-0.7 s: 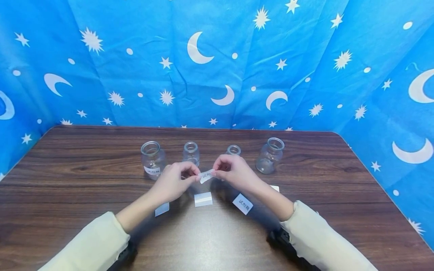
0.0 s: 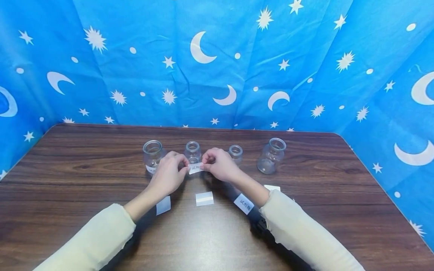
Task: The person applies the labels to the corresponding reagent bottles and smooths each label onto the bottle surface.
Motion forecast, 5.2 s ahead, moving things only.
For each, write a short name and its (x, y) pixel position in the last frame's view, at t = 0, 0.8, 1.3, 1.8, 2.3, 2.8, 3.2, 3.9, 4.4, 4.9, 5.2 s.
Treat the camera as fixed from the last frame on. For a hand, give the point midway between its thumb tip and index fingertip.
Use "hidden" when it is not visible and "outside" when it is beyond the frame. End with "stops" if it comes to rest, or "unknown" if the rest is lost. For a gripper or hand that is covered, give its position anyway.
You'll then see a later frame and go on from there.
small clear glass bottle: (193, 154) (194, 155) (195, 157) (196, 158) (197, 161) (197, 161) stops

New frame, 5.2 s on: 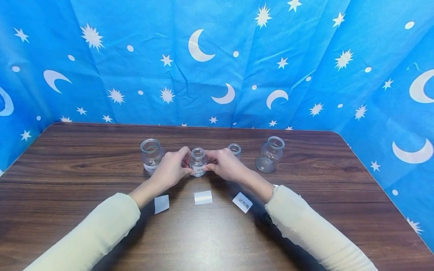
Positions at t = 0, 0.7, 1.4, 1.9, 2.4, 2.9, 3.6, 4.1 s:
left hand: (196, 165) (197, 165) (195, 159) (194, 175) (228, 193) (242, 199) (241, 201) (240, 196)
right hand: (204, 162) (205, 164) (205, 160) (237, 186) (248, 202) (250, 207) (249, 205) (252, 203)

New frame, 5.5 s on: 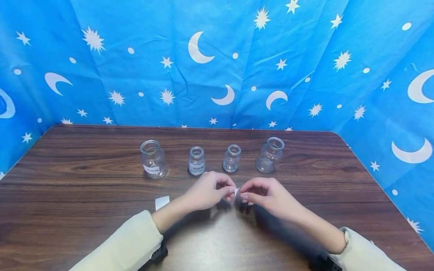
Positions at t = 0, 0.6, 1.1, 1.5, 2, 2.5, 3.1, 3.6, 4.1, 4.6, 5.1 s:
white printed label: (237, 193) (238, 196) (242, 196) (254, 198) (261, 192) (248, 178) (241, 176) (239, 175) (237, 174) (235, 171) (233, 170)
left hand: (236, 191) (240, 195) (238, 193) (228, 190) (228, 188) (246, 182) (242, 179) (237, 176) (232, 174) (231, 172) (229, 169)
right hand: (244, 194) (243, 197) (251, 198) (267, 201) (273, 196) (258, 183) (250, 179) (249, 178) (248, 177) (245, 171) (244, 170)

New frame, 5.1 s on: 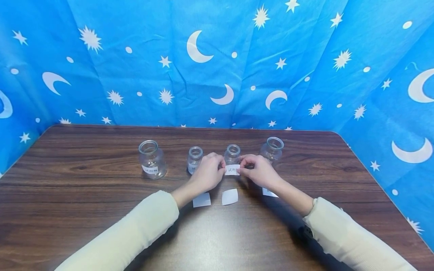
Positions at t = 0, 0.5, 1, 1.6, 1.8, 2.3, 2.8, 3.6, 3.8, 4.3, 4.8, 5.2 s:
left hand: (228, 169) (228, 168) (228, 166) (229, 161) (229, 160) (229, 160) (229, 160) (230, 160) (230, 159) (228, 160) (242, 181) (261, 188)
right hand: (243, 170) (243, 170) (242, 168) (244, 164) (243, 162) (243, 162) (243, 163) (242, 163) (242, 161) (246, 161) (276, 186) (278, 189)

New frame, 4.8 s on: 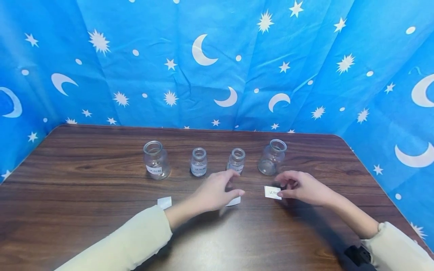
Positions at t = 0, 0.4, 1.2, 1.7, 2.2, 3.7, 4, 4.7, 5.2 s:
left hand: (245, 182) (264, 190) (273, 192) (272, 193) (271, 193) (273, 187) (275, 186) (271, 185) (277, 189)
right hand: (279, 188) (281, 191) (280, 193) (281, 194) (280, 193) (287, 192) (290, 191) (297, 192) (285, 194)

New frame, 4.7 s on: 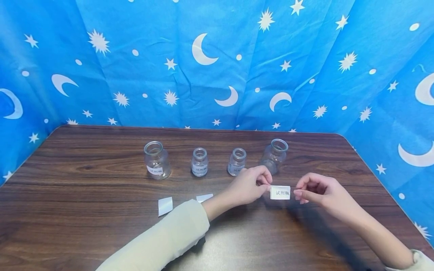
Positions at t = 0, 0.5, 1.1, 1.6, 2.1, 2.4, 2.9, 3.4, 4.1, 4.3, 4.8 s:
white printed label: (280, 193) (280, 195) (280, 198) (292, 195) (292, 189) (288, 184) (279, 180) (279, 178) (278, 173) stops
white label backing paper: hidden (278, 193) (278, 195) (271, 193) (266, 190) stops
left hand: (273, 185) (278, 189) (279, 191) (265, 187) (271, 183) (284, 183) (281, 180) (277, 175) (273, 168) stops
right hand: (299, 192) (287, 194) (287, 196) (304, 194) (305, 189) (298, 183) (289, 181) (287, 182) (289, 176) stops

